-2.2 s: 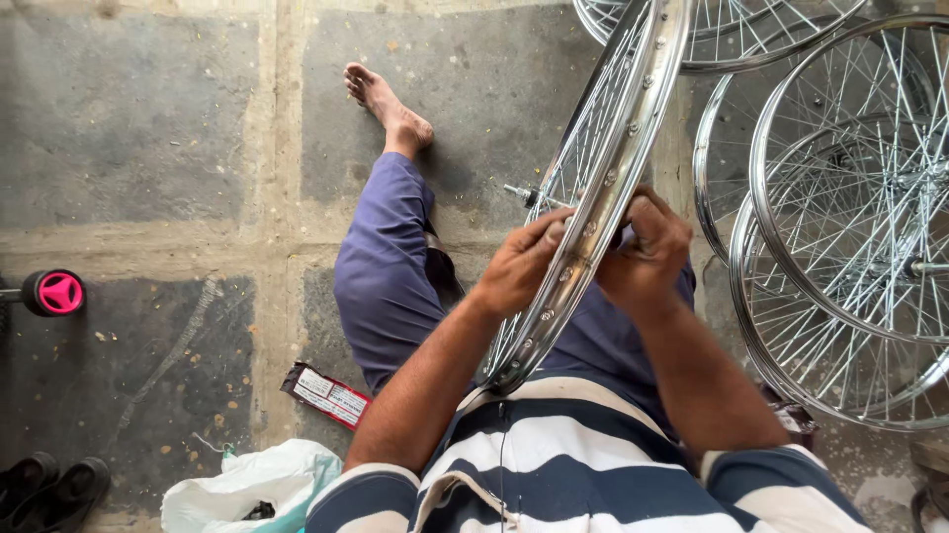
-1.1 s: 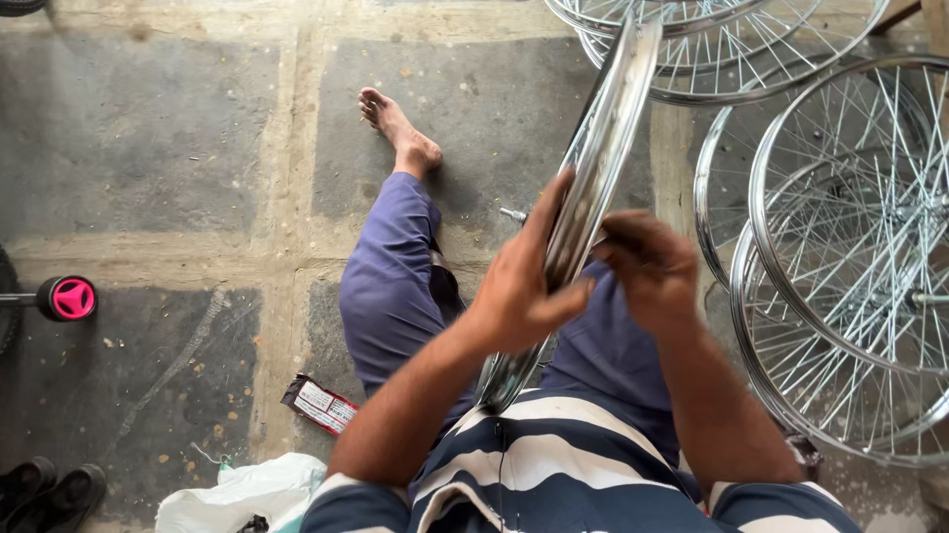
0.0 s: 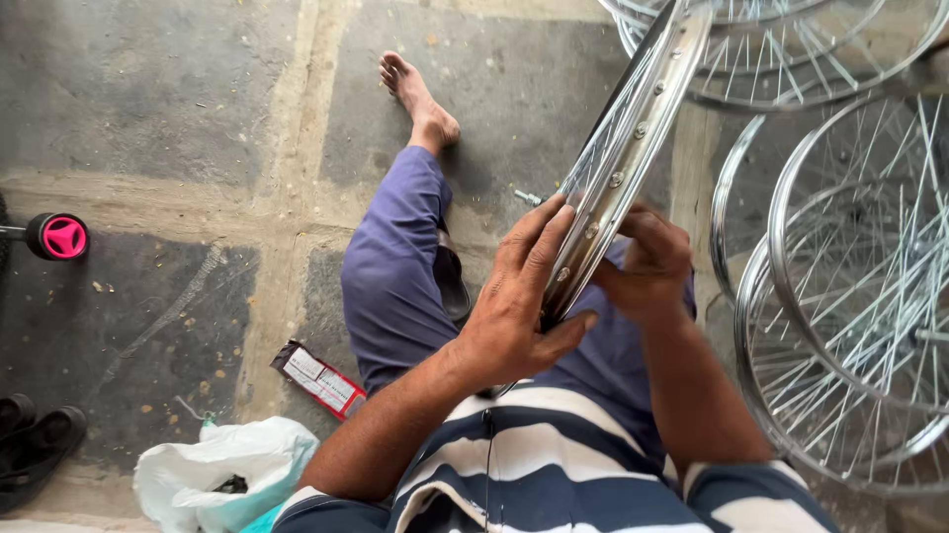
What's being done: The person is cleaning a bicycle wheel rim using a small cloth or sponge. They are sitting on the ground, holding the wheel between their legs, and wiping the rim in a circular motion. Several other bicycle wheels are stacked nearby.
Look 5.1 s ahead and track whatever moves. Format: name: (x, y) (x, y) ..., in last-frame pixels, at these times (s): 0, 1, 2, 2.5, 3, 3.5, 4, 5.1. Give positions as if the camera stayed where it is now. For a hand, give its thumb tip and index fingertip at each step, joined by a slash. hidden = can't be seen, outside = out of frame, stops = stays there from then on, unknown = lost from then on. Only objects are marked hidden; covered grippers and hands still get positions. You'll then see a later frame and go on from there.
chrome spoked bicycle wheel: (608, 175) (619, 183) (621, 191) (611, 197) (623, 188) (613, 199) (610, 209) (627, 206)
small metal spoke wrench: hidden hidden hidden (641, 236) hidden hidden hidden (642, 264)
left hand: (579, 323)/(560, 215) (577, 324)/(567, 221) (581, 327)/(578, 225) (559, 349)/(560, 301) (532, 290)/(554, 272) (597, 224)/(617, 232) (580, 231)/(610, 224) (588, 252)/(605, 252)
right hand: (583, 264)/(602, 228) (558, 238)/(563, 206) (617, 267)/(592, 232) (625, 246)/(648, 210) (612, 241)/(628, 182) (610, 267)/(610, 203) (602, 249)/(612, 201) (588, 234)/(625, 228)

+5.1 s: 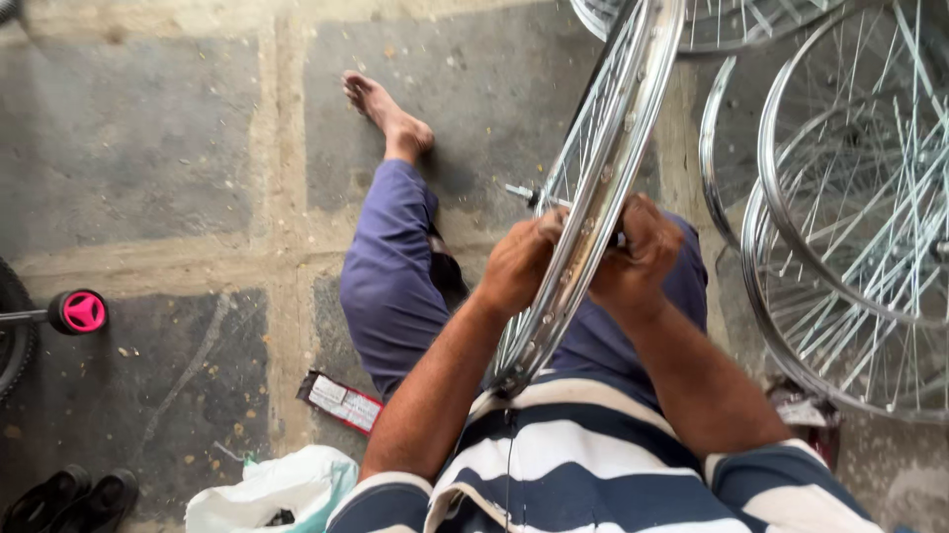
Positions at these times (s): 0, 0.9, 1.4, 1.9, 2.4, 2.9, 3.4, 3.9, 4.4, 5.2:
chrome spoked bicycle wheel: (593, 185) (581, 184) (589, 180) (569, 197) (564, 172) (557, 176) (569, 169) (567, 181) (544, 167) (547, 170)
small metal spoke wrench: (618, 240) hidden hidden (592, 203) (592, 214) (592, 225) (592, 236) (576, 222) (562, 208) (567, 222)
left hand: (563, 237)/(583, 233) (551, 221)/(584, 226) (520, 178)/(547, 176) (563, 295)/(533, 177) (544, 323)/(515, 224) (426, 92)/(401, 61) (572, 311)/(506, 208) (578, 315)/(520, 207) (553, 296)/(508, 185) (546, 305)/(504, 200)
right hand: (559, 220)/(595, 207) (576, 255)/(576, 211) (567, 223)/(598, 217) (602, 207)/(596, 184) (576, 213)/(551, 200) (560, 250)/(559, 198) (554, 218)/(569, 202) (562, 241)/(577, 194) (526, 210)/(539, 167) (530, 223)/(541, 199)

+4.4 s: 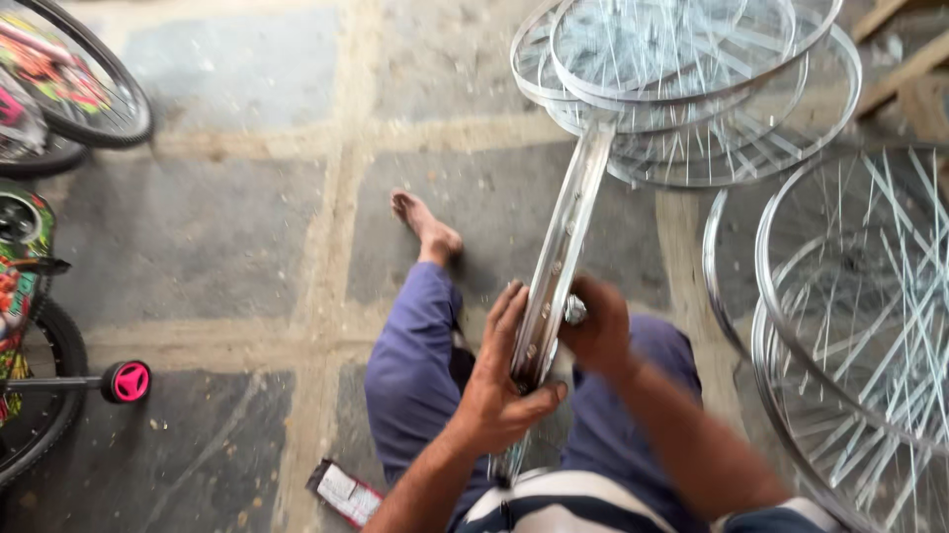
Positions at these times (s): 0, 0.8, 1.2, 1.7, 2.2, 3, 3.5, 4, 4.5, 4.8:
chrome spoked bicycle wheel: (558, 274) (560, 277) (580, 272) (575, 272) (584, 274) (589, 281) (577, 296) (576, 301) (599, 291) (590, 294)
small metal spoke wrench: (574, 309) (578, 322) (584, 323) (590, 324) (597, 324) hidden hidden hidden hidden hidden
left hand: (562, 389)/(525, 287) (556, 397)/(521, 299) (568, 392)/(534, 295) (575, 405)/(539, 302) (577, 402)/(542, 302) (559, 452)/(548, 415) (565, 302)/(588, 299) (552, 320)/(571, 306) (578, 301)/(591, 291) (583, 310)/(597, 323)
right hand: (542, 309)/(554, 273) (545, 321)/(555, 301) (547, 319)/(546, 290) (556, 328)/(583, 316) (571, 328)/(572, 284) (617, 310)/(593, 275) (582, 337)/(579, 300) (567, 314)/(579, 295) (589, 302)/(617, 306) (601, 351)/(595, 322)

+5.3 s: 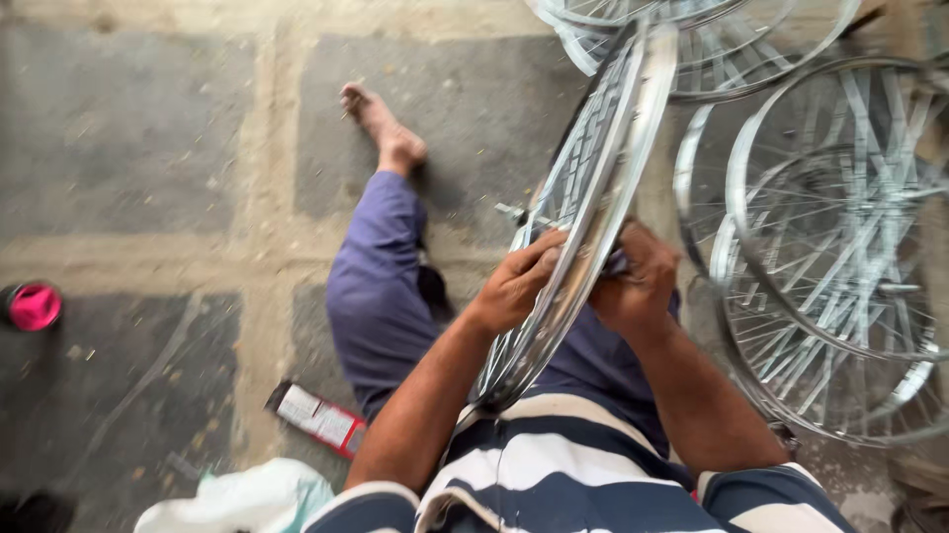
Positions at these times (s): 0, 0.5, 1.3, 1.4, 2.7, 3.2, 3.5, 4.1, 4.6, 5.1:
chrome spoked bicycle wheel: (581, 219) (604, 208) (531, 223) (532, 232) (541, 228) (541, 232) (547, 222) (544, 226) stops
small metal spoke wrench: hidden (634, 258) (562, 229) (557, 227) hidden hidden (570, 263) (564, 268) hidden hidden
left hand: (547, 255)/(573, 238) (566, 230)/(592, 232) (557, 234)/(521, 140) (553, 255)/(521, 151) (520, 251)/(539, 220) (531, 255)/(546, 264) (512, 250)/(539, 239) (505, 244)/(524, 232) (514, 261)/(535, 259) (520, 266)/(541, 252)
right hand: (563, 253)/(579, 235) (577, 238)/(624, 244) (546, 251)/(553, 224) (556, 242)/(564, 219) outside/(890, 1) (552, 291)/(544, 247) (538, 260)/(570, 250) (535, 244)/(559, 251) (551, 292)/(547, 245) (544, 285)/(545, 251)

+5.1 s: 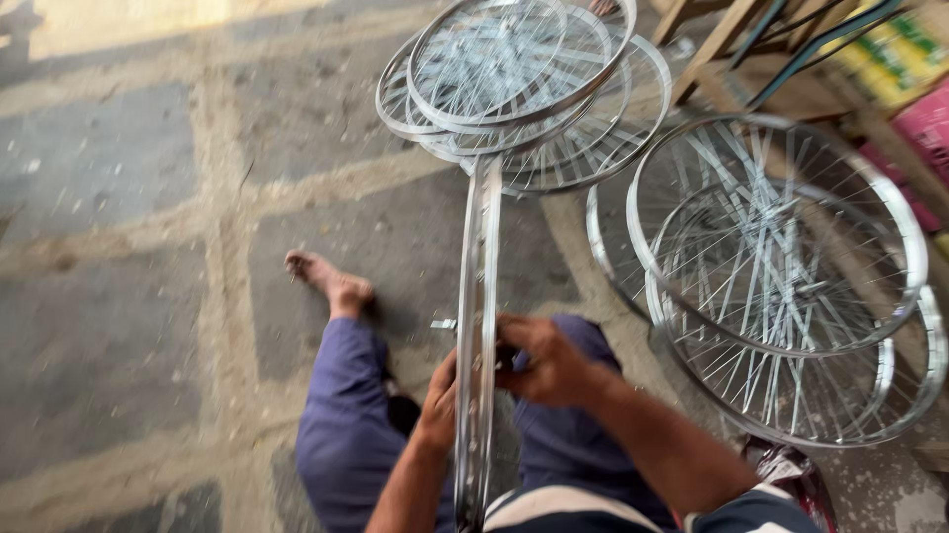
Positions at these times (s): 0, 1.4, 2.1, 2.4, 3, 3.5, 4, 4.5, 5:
chrome spoked bicycle wheel: (479, 329) (480, 322) (498, 305) (494, 318) (507, 317) (499, 314) stops
left hand: (473, 367)/(490, 348) (496, 372)/(446, 279) (515, 428)/(460, 340) (462, 357)/(478, 323) (479, 340)/(506, 328) (484, 339)/(502, 321) (499, 342)/(528, 351) (436, 316)/(471, 302) (513, 403)/(464, 310)
right hand: (492, 380)/(484, 348) (521, 321)/(523, 303) (523, 357)/(502, 327) (482, 348)/(499, 329) (496, 333)/(514, 329) (496, 357)/(488, 326) (515, 376)/(490, 330) (495, 363)/(509, 346) (530, 322)/(518, 308)

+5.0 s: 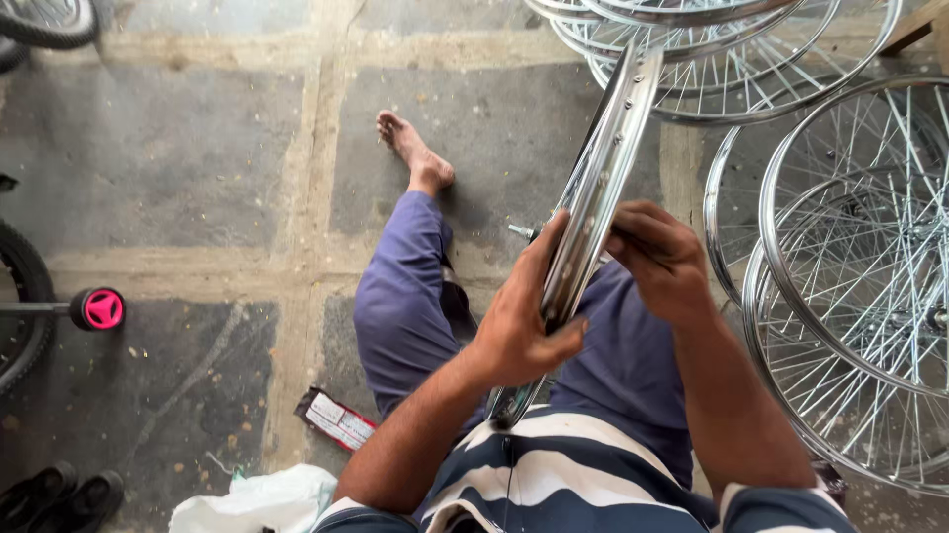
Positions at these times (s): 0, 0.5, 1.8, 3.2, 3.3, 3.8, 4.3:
left hand: (577, 328)/(553, 215) (567, 354)/(529, 246) (553, 281)/(576, 257) (570, 259)/(547, 178) (600, 274)/(553, 165) (573, 354)/(534, 252) (559, 347)/(532, 257)
right hand: (616, 248)/(609, 230) (615, 247)/(590, 236) (556, 281)/(566, 260) (576, 289)/(579, 267) (582, 290)/(583, 273) (602, 269)/(591, 262) (571, 265)/(590, 258)

